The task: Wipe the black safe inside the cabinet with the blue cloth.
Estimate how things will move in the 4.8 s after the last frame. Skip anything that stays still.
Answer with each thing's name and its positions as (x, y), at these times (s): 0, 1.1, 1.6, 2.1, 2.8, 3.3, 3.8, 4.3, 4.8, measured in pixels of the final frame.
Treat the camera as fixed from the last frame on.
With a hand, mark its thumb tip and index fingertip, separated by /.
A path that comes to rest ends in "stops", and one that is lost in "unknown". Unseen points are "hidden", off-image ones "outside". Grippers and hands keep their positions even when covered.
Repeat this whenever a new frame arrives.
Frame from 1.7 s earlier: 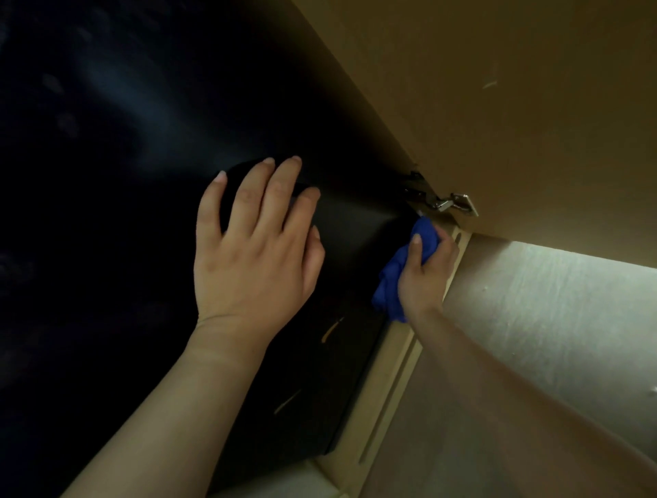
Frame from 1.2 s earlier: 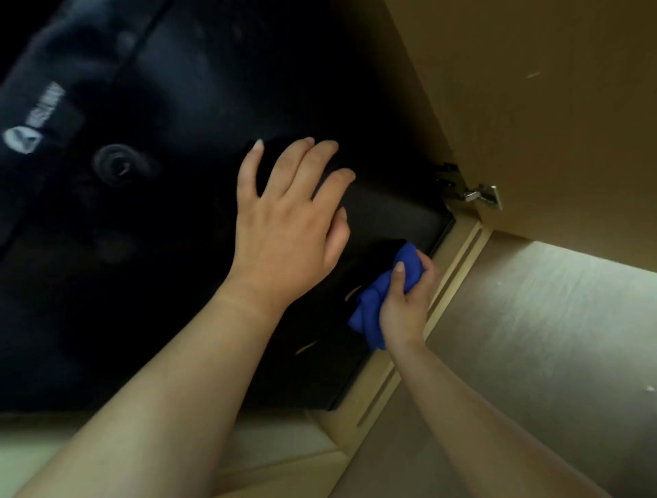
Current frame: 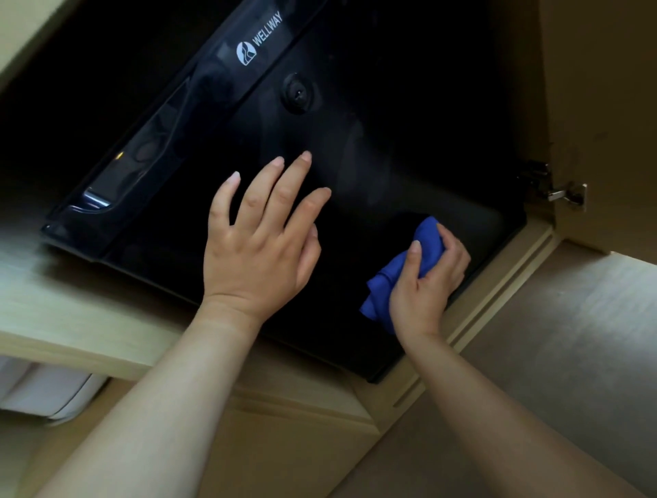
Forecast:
blue cloth: (400, 272) (287, 210) (307, 249) (297, 290) (198, 312) (332, 335) (283, 316) (305, 302) (422, 367)
left hand: (306, 217)/(314, 183) (215, 219)/(178, 158) (203, 305)/(178, 244) (153, 389)/(84, 359) (166, 394)/(124, 372) (145, 416)/(82, 388) (200, 262)/(177, 204) (212, 248)/(200, 188) (282, 250)/(277, 202)
right hand: (416, 245)/(435, 228) (277, 189)/(284, 151) (301, 223)/(314, 186) (289, 270)/(298, 237) (182, 298)/(175, 268) (333, 314)/(351, 283) (282, 297)/(312, 268) (309, 280)/(334, 255) (450, 335)/(468, 319)

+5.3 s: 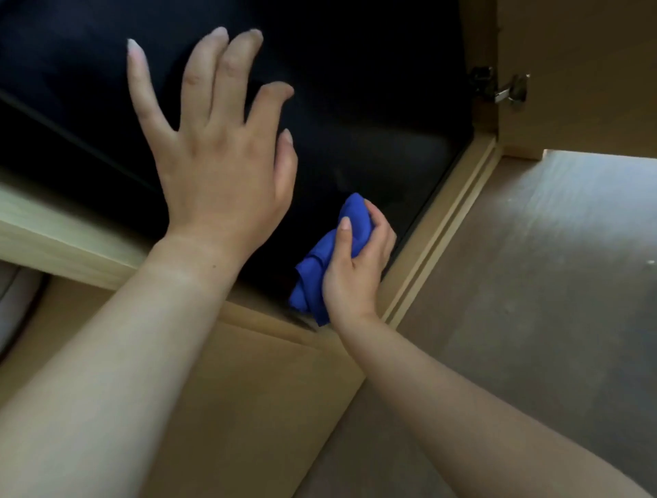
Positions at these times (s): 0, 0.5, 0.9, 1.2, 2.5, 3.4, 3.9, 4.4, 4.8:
blue cloth: (327, 258) (324, 199) (347, 238) (385, 229) (379, 259) (233, 211) (261, 246) (274, 250) (337, 272)
left hand: (278, 123)/(270, 84) (279, 130)/(278, 93) (303, 135)/(302, 103) (351, 119)/(338, 98) (356, 128)/(348, 104) (121, 296)/(79, 251) (153, 323)/(101, 301) (159, 323)/(105, 296) (158, 334)/(104, 298)
right hand: (345, 220)/(363, 201) (335, 166)/(352, 143) (361, 210)/(379, 189) (403, 201)/(418, 191) (395, 231)/(409, 220) (215, 192)/(217, 135) (248, 236)/(247, 193) (261, 236)/(274, 196) (334, 246)/(353, 217)

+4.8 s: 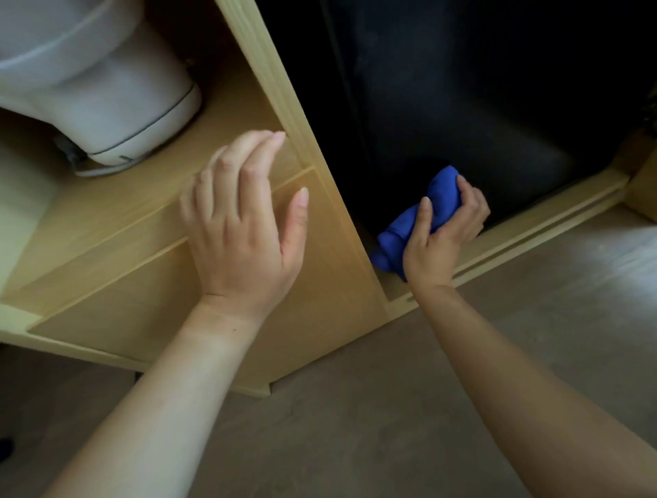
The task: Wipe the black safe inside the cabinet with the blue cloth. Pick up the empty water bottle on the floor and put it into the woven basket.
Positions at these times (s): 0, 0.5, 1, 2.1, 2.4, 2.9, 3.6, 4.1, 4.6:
blue cloth: (417, 222) (409, 236) (417, 254) (415, 190) (442, 233) hidden hidden hidden hidden
left hand: (294, 180)/(268, 133) (339, 167)/(339, 151) (340, 168)/(336, 161) (340, 169)/(334, 154) (355, 177)/(345, 145) unknown
right hand: (429, 198)/(458, 181) (431, 212)/(456, 203) (438, 234)/(458, 230) (426, 164)/(452, 142) (448, 185)/(450, 155) unknown

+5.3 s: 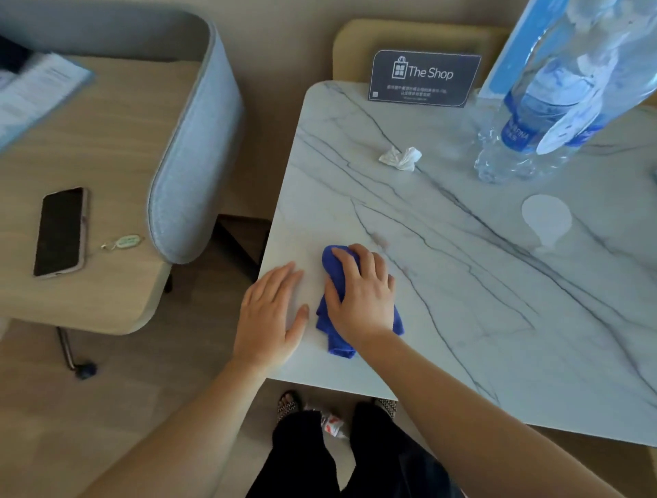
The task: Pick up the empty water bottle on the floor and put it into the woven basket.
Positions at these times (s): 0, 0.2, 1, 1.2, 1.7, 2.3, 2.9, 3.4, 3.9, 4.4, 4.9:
blue cloth: (349, 301) (350, 300) (362, 285) (362, 285) (362, 285) hidden hidden hidden hidden hidden hidden
empty bottle with red and white label: (328, 422) (328, 422) (328, 422) (328, 422) (328, 422) (328, 422) (328, 422) (328, 422) (325, 428) (309, 451) (296, 493)
left hand: (306, 303)/(299, 273) (306, 300)/(300, 272) (297, 411)/(327, 366) outside/(350, 451) outside outside (295, 485)/(305, 473) (302, 468)/(313, 458) (319, 436)/(334, 430) (312, 459)/(328, 452) outside/(320, 493)
right hand: (331, 279)/(338, 255) (330, 278)/(338, 254) (356, 443)/(416, 429) outside outside outside outside (307, 496)/outside (310, 490)/outside (305, 496)/outside outside

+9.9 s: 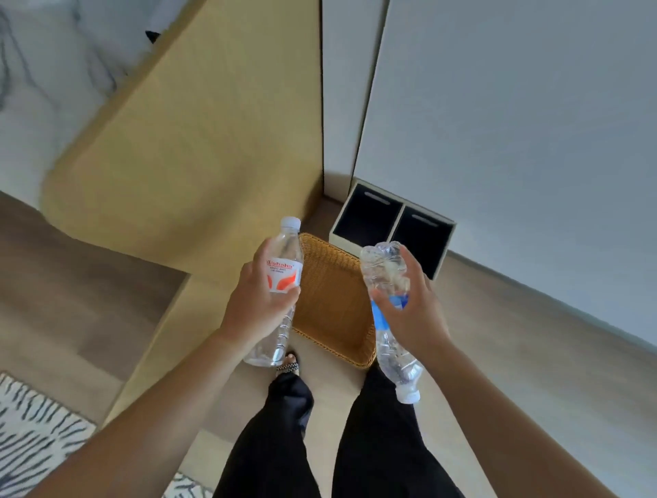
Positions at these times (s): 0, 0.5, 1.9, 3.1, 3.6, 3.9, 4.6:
empty bottle with red and white label: (277, 292) (311, 290) stops
empty bottle with blue label: (391, 319) (370, 292) (329, 291) (332, 296) stops
left hand: (294, 285)/(277, 234) (323, 279)/(297, 258) (305, 289)/(293, 279) (355, 302)/(345, 263) (435, 436)/(417, 338) outside/(413, 467) outside
right hand: (372, 289)/(398, 244) (354, 277)/(364, 249) (321, 283)/(330, 264) (393, 313)/(415, 263) (489, 486)/(522, 387) outside outside

